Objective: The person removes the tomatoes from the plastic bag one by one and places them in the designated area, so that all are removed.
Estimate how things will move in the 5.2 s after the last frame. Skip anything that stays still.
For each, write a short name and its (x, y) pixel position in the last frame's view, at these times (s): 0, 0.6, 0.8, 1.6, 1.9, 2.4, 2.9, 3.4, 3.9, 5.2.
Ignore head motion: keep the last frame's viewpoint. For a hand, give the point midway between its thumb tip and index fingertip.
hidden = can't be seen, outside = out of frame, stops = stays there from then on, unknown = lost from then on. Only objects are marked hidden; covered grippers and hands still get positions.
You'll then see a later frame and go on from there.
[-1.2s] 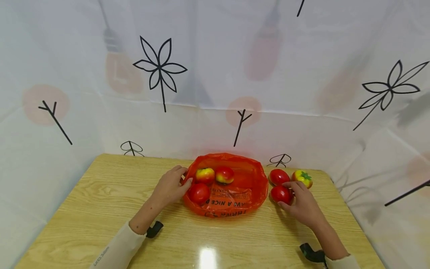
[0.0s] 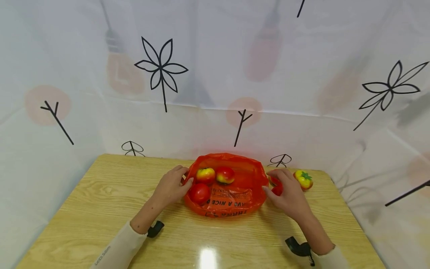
right hand: (272, 183) (260, 180) (256, 179) (244, 174) (239, 174) (234, 174) (230, 173) (228, 180) (227, 181) (235, 178)

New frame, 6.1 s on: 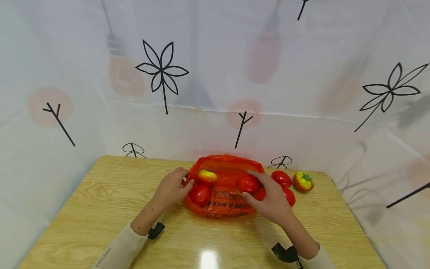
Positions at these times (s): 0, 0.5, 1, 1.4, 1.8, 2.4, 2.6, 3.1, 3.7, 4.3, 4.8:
red tomato with yellow end: (248, 185) (255, 186) (264, 189) (271, 190) (275, 190) (283, 191) (286, 192) (293, 192) (301, 191) (308, 192) (309, 196)
right hand: (252, 185) (260, 188) (268, 190) (274, 191) (279, 191) (288, 190) (291, 191) (298, 190) (307, 190) (314, 191) (316, 195)

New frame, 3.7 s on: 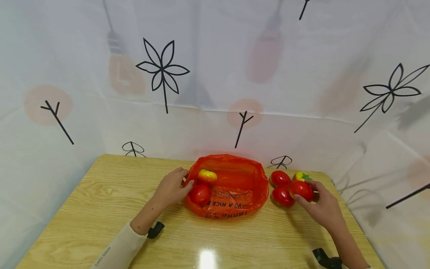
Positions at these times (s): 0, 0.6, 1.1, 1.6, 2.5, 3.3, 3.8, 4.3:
red tomato with yellow end: (301, 191) (308, 192) (309, 196) stops
right hand: (307, 190) (314, 191) (316, 195) (315, 197) (315, 198) (315, 193) (305, 190) (288, 187)

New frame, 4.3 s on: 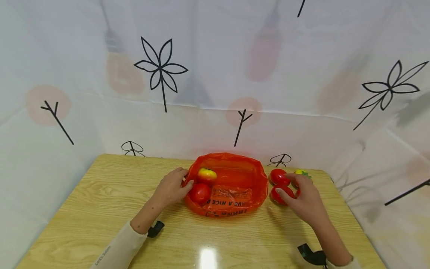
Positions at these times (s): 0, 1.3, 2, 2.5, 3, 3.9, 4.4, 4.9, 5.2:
right hand: (288, 185) (259, 179) (247, 177) (236, 178) (228, 179) (219, 175) (212, 175) stops

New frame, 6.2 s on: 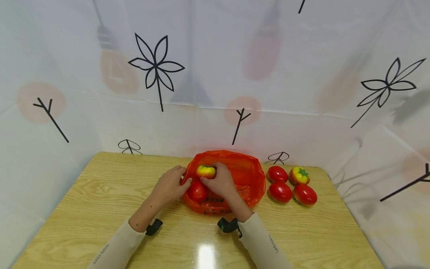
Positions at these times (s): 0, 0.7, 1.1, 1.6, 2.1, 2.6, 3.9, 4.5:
yellow-red tomato with green stem: (206, 173) (209, 173) (209, 175) (210, 178) (213, 182) (218, 186) (235, 195) (250, 197)
right hand: (212, 173) (213, 174) (213, 177) (213, 180) (218, 184) (223, 189) (241, 198) (255, 201)

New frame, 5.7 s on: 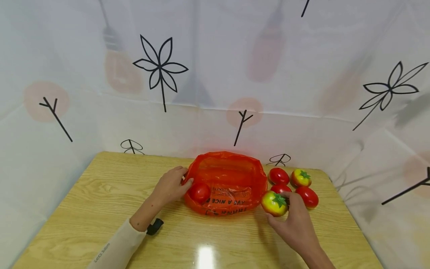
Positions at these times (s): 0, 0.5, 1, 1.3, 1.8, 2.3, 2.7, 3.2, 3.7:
yellow-red tomato with green stem: (275, 203) (280, 207) (284, 212) (283, 214) stops
right hand: (282, 207) (288, 212) (291, 216) (291, 218) (292, 219) (290, 219) (292, 218) (290, 214) (280, 208)

